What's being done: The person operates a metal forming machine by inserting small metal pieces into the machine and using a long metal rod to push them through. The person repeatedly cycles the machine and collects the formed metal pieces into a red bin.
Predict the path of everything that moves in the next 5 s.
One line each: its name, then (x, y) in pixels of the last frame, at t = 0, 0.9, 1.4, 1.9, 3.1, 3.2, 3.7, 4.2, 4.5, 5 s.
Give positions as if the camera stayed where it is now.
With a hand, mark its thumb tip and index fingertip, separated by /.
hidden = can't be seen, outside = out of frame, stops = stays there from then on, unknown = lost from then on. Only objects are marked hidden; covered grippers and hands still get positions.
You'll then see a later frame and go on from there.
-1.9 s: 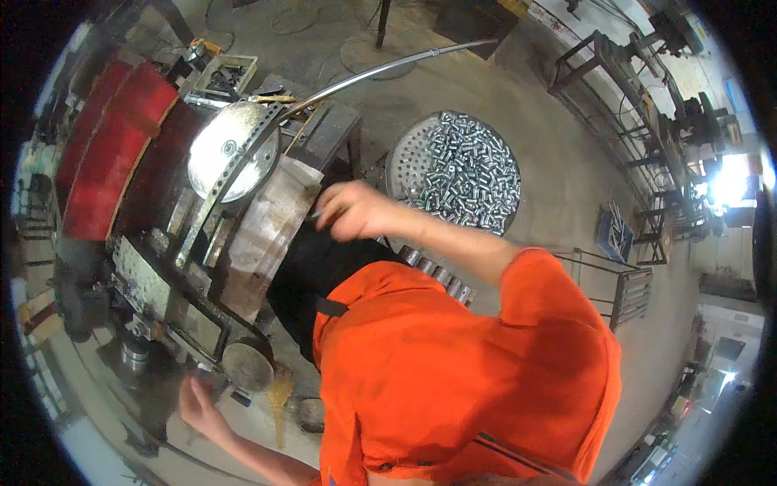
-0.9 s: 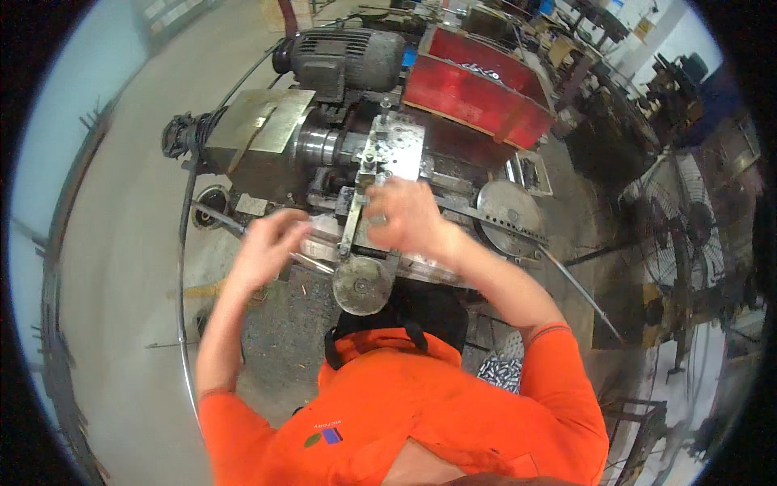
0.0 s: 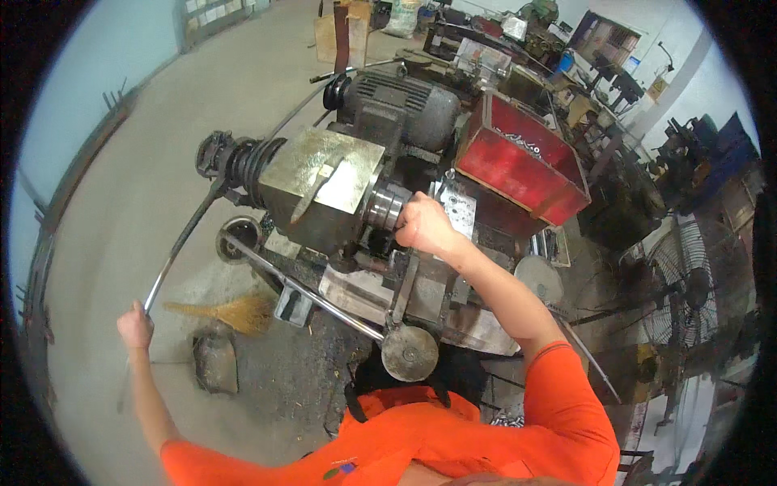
long curved steel clamp lever: (158, 286) (238, 318) (238, 318) (238, 318) (238, 318) (238, 318) (238, 318) (158, 311) (150, 301) (210, 335)
steel feed lever on large disc: (589, 355) (593, 358) (548, 378) (524, 388) (588, 360) (586, 355) (601, 366) stops
left hand: (142, 315)/(139, 312) (265, 299)/(264, 291) (254, 253)/(258, 265) (257, 252)/(261, 262) (299, 300)/(291, 305) (284, 309)/(274, 302) (262, 306)/(257, 296) (161, 305)/(158, 304) (150, 298)/(148, 298) (213, 331)/(200, 335)
right hand: (406, 233)/(404, 228) (568, 350)/(575, 331) (544, 406)/(551, 405) (507, 421)/(507, 415) (562, 366)/(586, 351) (559, 363)/(584, 347) (544, 290)/(545, 269) (406, 227)/(403, 223) (403, 230)/(402, 223) (397, 227)/(399, 221)

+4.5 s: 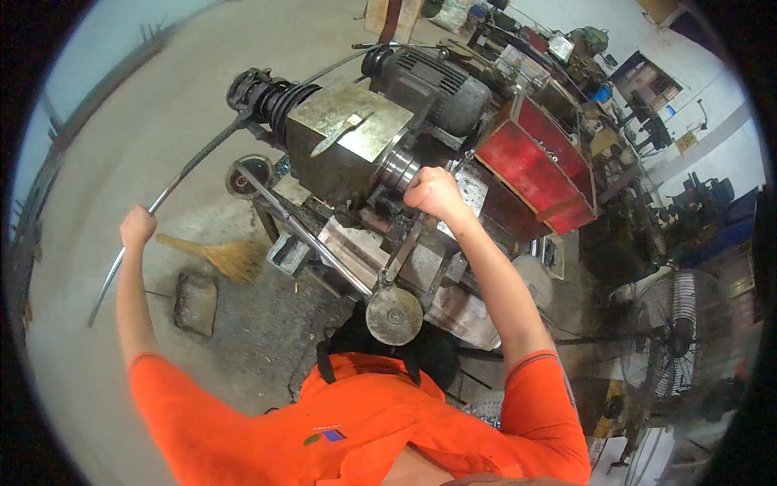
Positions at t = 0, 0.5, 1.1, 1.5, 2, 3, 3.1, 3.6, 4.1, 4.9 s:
long curved steel clamp lever: (148, 214) (200, 258) (244, 215) stops
small metal sleeve: hidden hidden hidden hidden hidden hidden hidden (492, 396) (490, 365) (430, 249)
left hand: (147, 218)/(144, 219) (203, 261)/(188, 263) (256, 225)/(247, 203) (329, 233)/(326, 225) (325, 220)/(319, 214) (321, 221)/(317, 216) (322, 220)/(317, 215) (320, 221)/(315, 216) (405, 245)/(400, 240) (457, 262)/(443, 265)
right hand: (413, 197)/(413, 191) (408, 193)/(410, 188) (549, 216)/(556, 185) (533, 435)/(546, 429) (486, 452)/(498, 456) (492, 423)/(498, 419) (505, 415)/(513, 409) (505, 401)/(508, 399) (497, 390)/(513, 370) (460, 309)/(452, 281)

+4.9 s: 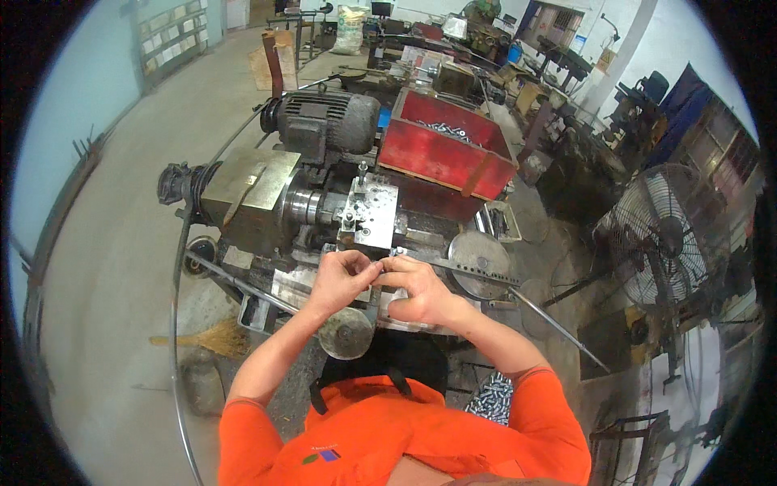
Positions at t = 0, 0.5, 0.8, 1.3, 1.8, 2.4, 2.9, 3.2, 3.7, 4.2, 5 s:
long curved steel clamp lever: (174, 334) (174, 334) (174, 335) (173, 348) (126, 321) (145, 320) stops
steel feed lever on large disc: (561, 328) (561, 328) (561, 328) (561, 328) (561, 328) (560, 324) (522, 352) (493, 368) (511, 360) (560, 319) (559, 318)
short steel lever on small disc: (240, 284) (240, 284) (240, 284) (240, 284) (240, 284) (240, 284) (247, 291) (242, 290) (232, 293) (249, 300) (249, 300)
small metal sleeve: (379, 265) (343, 224) (335, 210) (332, 210) (339, 210) (324, 214) stops
left hand: (378, 265)/(370, 272) (250, 258)/(246, 250) (172, 344)/(161, 340) (182, 358)/(174, 361) (127, 324)/(123, 318) (236, 318)/(235, 306) (213, 262)/(215, 273) (215, 266)/(218, 269) (212, 268)/(213, 277) (214, 281)/(215, 287) (250, 324)/(241, 321)
right hand: (397, 306)/(377, 283) (357, 253)/(346, 238) (338, 225)/(336, 220) (334, 226)/(328, 220) (337, 229)/(330, 219) (535, 311)/(538, 289) (527, 382)/(531, 376) (483, 403)/(478, 392) (511, 390)/(515, 377) (537, 330)/(558, 311) (488, 318)/(486, 303)

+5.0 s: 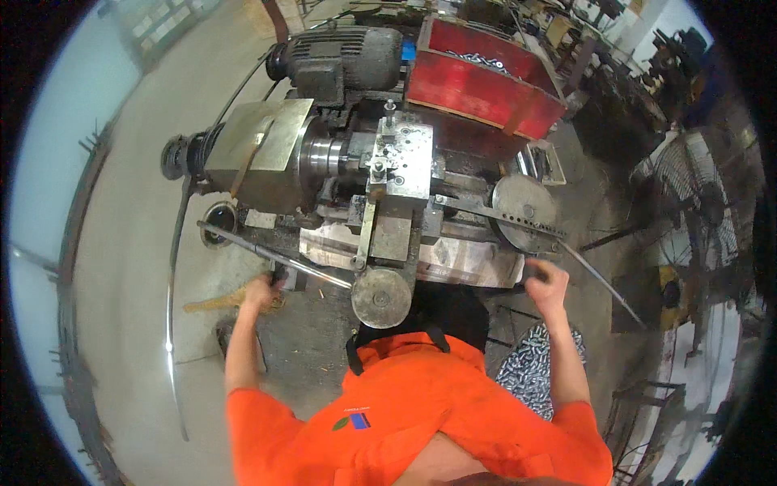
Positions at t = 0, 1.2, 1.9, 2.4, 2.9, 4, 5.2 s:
long curved steel clamp lever: (170, 304) (160, 298) (199, 305) (206, 307) stops
small metal sleeve: (351, 159) (353, 158) (388, 127) hidden hidden hidden hidden
small metal sleeve: hidden hidden hidden hidden (549, 330) (487, 267) (357, 155)
left hand: (281, 283)/(272, 280) (162, 312)/(157, 317) (212, 332)/(203, 335) (302, 246)/(299, 232) (301, 236)/(295, 236) (452, 251)/(443, 250) (184, 302)/(177, 285)
right hand: (534, 276)/(532, 260) (356, 174)/(359, 168) (400, 144)/(405, 136) (557, 194)/(553, 166) (549, 334)/(550, 329) (493, 305)/(487, 276) (373, 176)/(369, 166)

